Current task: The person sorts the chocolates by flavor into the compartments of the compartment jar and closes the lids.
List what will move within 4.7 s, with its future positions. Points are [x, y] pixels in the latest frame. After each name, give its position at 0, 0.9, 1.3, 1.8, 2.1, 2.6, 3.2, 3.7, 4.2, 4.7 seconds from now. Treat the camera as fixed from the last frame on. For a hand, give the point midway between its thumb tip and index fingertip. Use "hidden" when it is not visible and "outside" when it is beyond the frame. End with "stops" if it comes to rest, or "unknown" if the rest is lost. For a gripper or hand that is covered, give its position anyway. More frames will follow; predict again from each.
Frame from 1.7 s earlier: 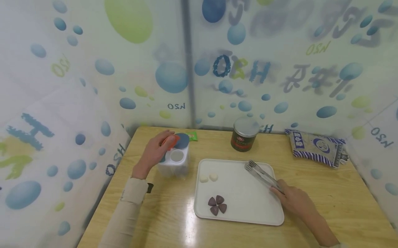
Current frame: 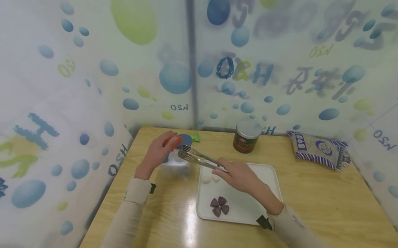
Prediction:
metal tongs: [205, 161] [199, 164] [214, 170] [254, 180] [276, 180] [305, 190] [304, 194] [305, 199] stops
right hand: [214, 172] [206, 174] [217, 178] [254, 188] [275, 188] [305, 200] [302, 205] [301, 193] [236, 166] [173, 142]

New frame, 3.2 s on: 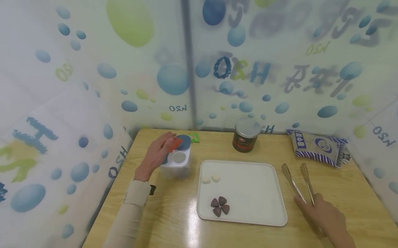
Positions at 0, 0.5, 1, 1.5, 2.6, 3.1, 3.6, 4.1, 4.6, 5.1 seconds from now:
clear compartment jar with colored lids: [176, 158] [176, 158] [177, 159] [176, 159] [176, 160] [176, 158] [172, 161] [168, 163] [171, 161] [170, 164]
left hand: [172, 138] [176, 142] [175, 141] [174, 141] [174, 142] [170, 140] [167, 149] [164, 147] [171, 146] [168, 146]
right hand: [302, 203] [302, 191] [235, 166] [172, 143] [170, 140] [174, 136] [166, 139] [172, 148] [166, 163] [168, 159]

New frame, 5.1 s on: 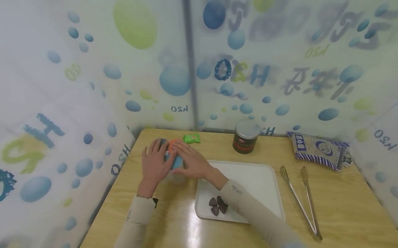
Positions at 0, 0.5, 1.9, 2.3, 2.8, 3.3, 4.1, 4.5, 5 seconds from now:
metal tongs: [303, 199] [303, 199] [303, 199] [303, 199] [303, 199] [303, 199] [303, 199] [299, 194] [297, 194]
right hand: [168, 157] [168, 157] [171, 150] [170, 151] [173, 155] [202, 161] [280, 176] [296, 195] [296, 191]

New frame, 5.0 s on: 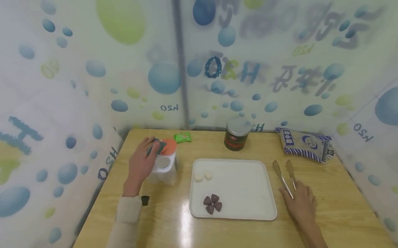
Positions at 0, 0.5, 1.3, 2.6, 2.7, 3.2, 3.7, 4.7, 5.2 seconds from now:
metal tongs: [290, 189] [293, 184] [261, 187] [238, 210] [237, 209] [236, 195] [206, 169] [185, 168] [208, 172]
triangular purple chocolate: [218, 206] [218, 206] [218, 206] [218, 206] [218, 206] [215, 189] [187, 163] hidden hidden
right hand: [286, 185] [287, 181] [256, 192] [238, 218] [238, 218] [238, 204] [209, 177] [190, 175] [210, 176]

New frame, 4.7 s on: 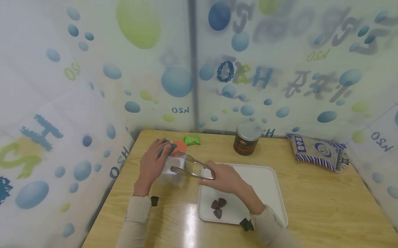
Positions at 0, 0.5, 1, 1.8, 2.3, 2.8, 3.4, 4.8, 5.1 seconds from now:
metal tongs: [198, 169] [220, 175] [239, 198] [246, 208] [244, 208] [243, 198] [221, 177] [199, 170] [205, 175]
triangular purple chocolate: [222, 203] [222, 203] [222, 203] [222, 203] [222, 201] [219, 192] [197, 167] hidden hidden
right hand: [199, 177] [219, 179] [239, 202] [246, 212] [243, 212] [243, 202] [221, 181] [200, 175] [206, 179]

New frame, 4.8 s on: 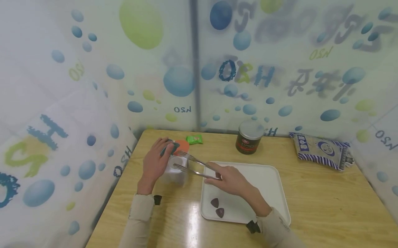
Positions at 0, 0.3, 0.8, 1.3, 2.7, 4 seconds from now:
metal tongs: [201, 169] [208, 174] [224, 183] [234, 197] [236, 199] [207, 167]
triangular purple chocolate: [215, 203] [215, 203] [215, 203] [215, 203] [215, 196] [184, 160]
right hand: [202, 174] [208, 178] [222, 186] [234, 201] [236, 202] [207, 172]

